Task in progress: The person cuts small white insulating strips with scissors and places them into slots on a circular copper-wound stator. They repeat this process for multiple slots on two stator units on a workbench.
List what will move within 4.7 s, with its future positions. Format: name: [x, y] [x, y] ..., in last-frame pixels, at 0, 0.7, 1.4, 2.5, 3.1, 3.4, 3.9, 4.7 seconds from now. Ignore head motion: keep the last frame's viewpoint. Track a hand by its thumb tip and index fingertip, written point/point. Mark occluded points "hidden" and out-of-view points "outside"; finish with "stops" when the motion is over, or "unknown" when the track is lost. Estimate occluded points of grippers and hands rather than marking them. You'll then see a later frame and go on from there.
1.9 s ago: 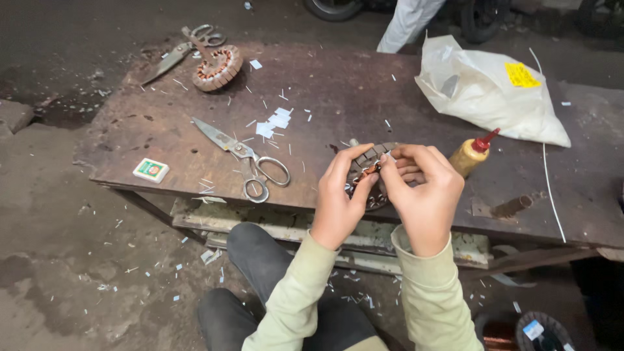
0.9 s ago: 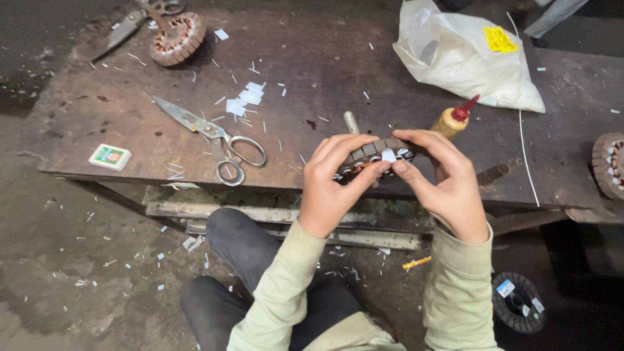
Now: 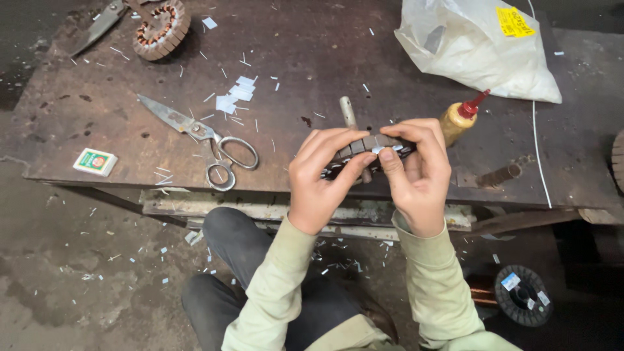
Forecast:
copper-wound stator with white slot inserts: [369, 155] [367, 169] [345, 129] stops
large steel scissors: [199, 132] [199, 132] [199, 132] [257, 187] [264, 226] [262, 228] [262, 227] [257, 232]
small white insulating strip: hidden hidden [228, 94] [192, 176] [218, 211] [223, 214] [221, 211] [208, 222]
left hand: [370, 156]/[358, 134] [368, 170]/[356, 143] [235, 95]/[225, 88] [191, 181]/[184, 168] [221, 219]/[212, 203] [227, 217]/[222, 205] [225, 213]/[221, 204] [215, 225]/[207, 214]
right hand: [380, 148]/[386, 132] [372, 162]/[385, 146] [317, 135]/[316, 130] [259, 244]/[277, 234] [268, 276]/[265, 266] [257, 280]/[270, 270] [250, 268]/[272, 262] [258, 273]/[255, 275]

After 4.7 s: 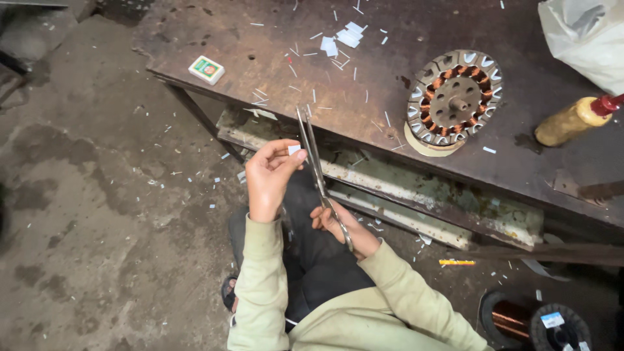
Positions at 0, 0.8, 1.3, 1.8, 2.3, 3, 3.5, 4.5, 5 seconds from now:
large steel scissors: [320, 182] [315, 224] [323, 236] [322, 240] [321, 242] [321, 243] [316, 247] [315, 82] [310, 74]
small white insulating strip: [294, 150] [259, 157] [265, 176] [254, 171] [243, 166] [231, 173] [251, 180] [253, 169] [335, 166]
left hand: [301, 154]/[295, 143] [256, 158]/[252, 143] [261, 178]/[250, 164] [266, 190]/[260, 180] [253, 176]/[237, 159] [244, 174]/[232, 158] [244, 180]/[237, 162] [258, 176]/[248, 164] [331, 179]/[330, 166]
right hand: [320, 214]/[314, 217] [328, 262]/[326, 253] [334, 281]/[345, 273] [352, 281]/[331, 271] [348, 288]/[333, 276] [347, 287]/[334, 276] [344, 296]/[333, 277] [323, 116]/[340, 105] [352, 186]/[351, 170]

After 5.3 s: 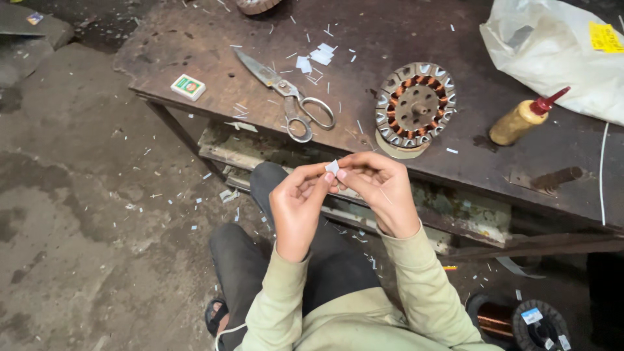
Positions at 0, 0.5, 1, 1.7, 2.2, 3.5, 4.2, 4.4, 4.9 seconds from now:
large steel scissors: [285, 88] [285, 88] [285, 88] [285, 88] [285, 88] [285, 88] [310, 126] [308, 158] [299, 184]
small white insulating strip: [332, 168] [357, 176] [373, 138] [426, 87] [435, 98] hidden hidden hidden hidden
small white insulating strip: hidden hidden hidden hidden hidden [312, 49] [275, 76] [276, 134] [277, 148]
left hand: [329, 177]/[330, 165] [354, 180]/[349, 182] [361, 141]/[363, 136] [413, 111]/[416, 79] [432, 109]/[423, 84] [320, 54]/[319, 47] [281, 83]/[278, 75] [278, 133]/[275, 123] [279, 149]/[276, 141]
right hand: [344, 176]/[341, 164] [363, 178]/[362, 167] [377, 141]/[383, 133] [430, 84]/[441, 78] [446, 101]/[454, 74] [364, 102]/[363, 98] [314, 167]/[327, 148] [307, 194]/[320, 193] [289, 215]/[299, 213]

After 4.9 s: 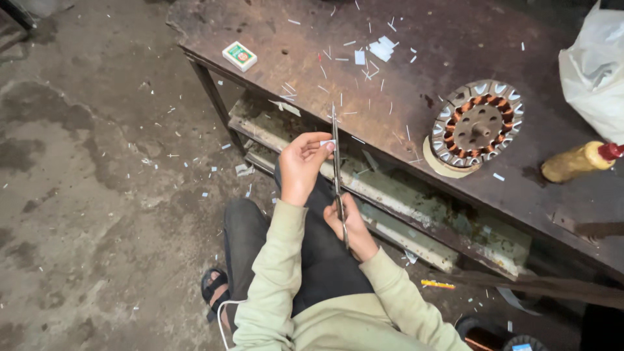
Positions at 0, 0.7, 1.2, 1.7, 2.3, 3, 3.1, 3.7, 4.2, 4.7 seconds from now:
large steel scissors: [337, 182] [339, 183] [332, 176] [333, 183] [340, 184] [306, 230] [306, 233] [311, 246] [324, 229] [327, 224]
small white insulating strip: [328, 143] [329, 148] [302, 140] [281, 135] [277, 139] [254, 140] [259, 151] [245, 157] [302, 180] [287, 185]
left hand: [330, 145]/[328, 136] [333, 150]/[332, 141] [314, 146]/[307, 134] [290, 138]/[287, 131] [275, 144]/[276, 134] [252, 147]/[243, 126] [255, 154]/[247, 135] [238, 162]/[230, 151] [297, 183]/[284, 164] [286, 191]/[284, 163]
right hand: [323, 212]/[333, 213] [325, 212]/[337, 216] [325, 203]/[337, 214] [327, 204]/[337, 213] [331, 203]/[341, 212] [328, 262]/[312, 258] [328, 267]/[316, 262] [337, 284]/[327, 276] [355, 279]/[326, 254] [347, 270]/[334, 257]

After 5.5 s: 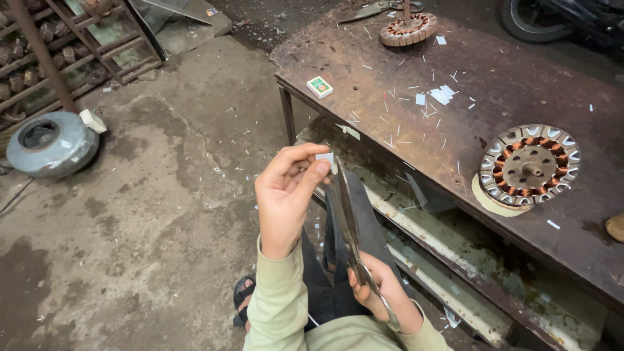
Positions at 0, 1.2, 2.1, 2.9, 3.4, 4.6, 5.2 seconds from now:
large steel scissors: [352, 246] [354, 247] [351, 254] [358, 255] [391, 118] [383, 107] [383, 107]
small white insulating strip: [327, 162] [327, 178] [319, 168] [329, 184] [342, 157] [369, 173] [362, 182]
left hand: [324, 166]/[320, 149] [320, 175]/[310, 163] [318, 171]/[308, 162] [331, 187]/[315, 176] [343, 167]/[335, 156] [366, 182]/[367, 176] [362, 188]/[354, 186]
right hand: [363, 293]/[352, 281] [365, 294]/[362, 287] [372, 304]/[353, 289] [353, 302]/[366, 297] [390, 145]/[406, 140] [377, 174]/[375, 169] [376, 187]/[378, 170]

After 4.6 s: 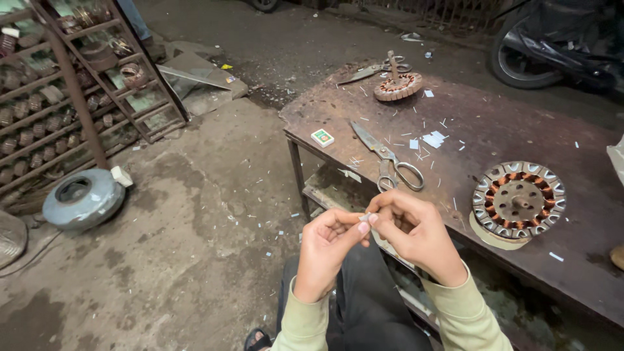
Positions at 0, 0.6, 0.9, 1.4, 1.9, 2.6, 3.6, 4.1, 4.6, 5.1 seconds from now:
copper-wound stator with white slot inserts: [519, 200] [519, 200] [519, 200] [519, 200] [519, 200] [519, 200] [475, 196] [490, 203] stops
small white insulating strip: [366, 217] [358, 227] [363, 226] [381, 235] [384, 241] [424, 244] [461, 196] [476, 177] [478, 175] [482, 174]
left hand: [363, 226]/[364, 220] [359, 232]/[352, 230] [362, 238]/[357, 223] [374, 241]/[374, 232] [379, 245]/[381, 240] [421, 244]/[408, 241] [468, 185]/[468, 167] [476, 183]/[469, 173] [474, 184]/[472, 181] [480, 184]/[482, 180]
right hand: [374, 218]/[371, 213] [371, 231]/[372, 215] [375, 234]/[376, 224] [387, 236]/[386, 229] [391, 245]/[391, 222] [430, 245]/[430, 238] [472, 166]/[478, 160] [481, 175]/[485, 161] [486, 175]/[490, 162] [490, 175]/[497, 162]

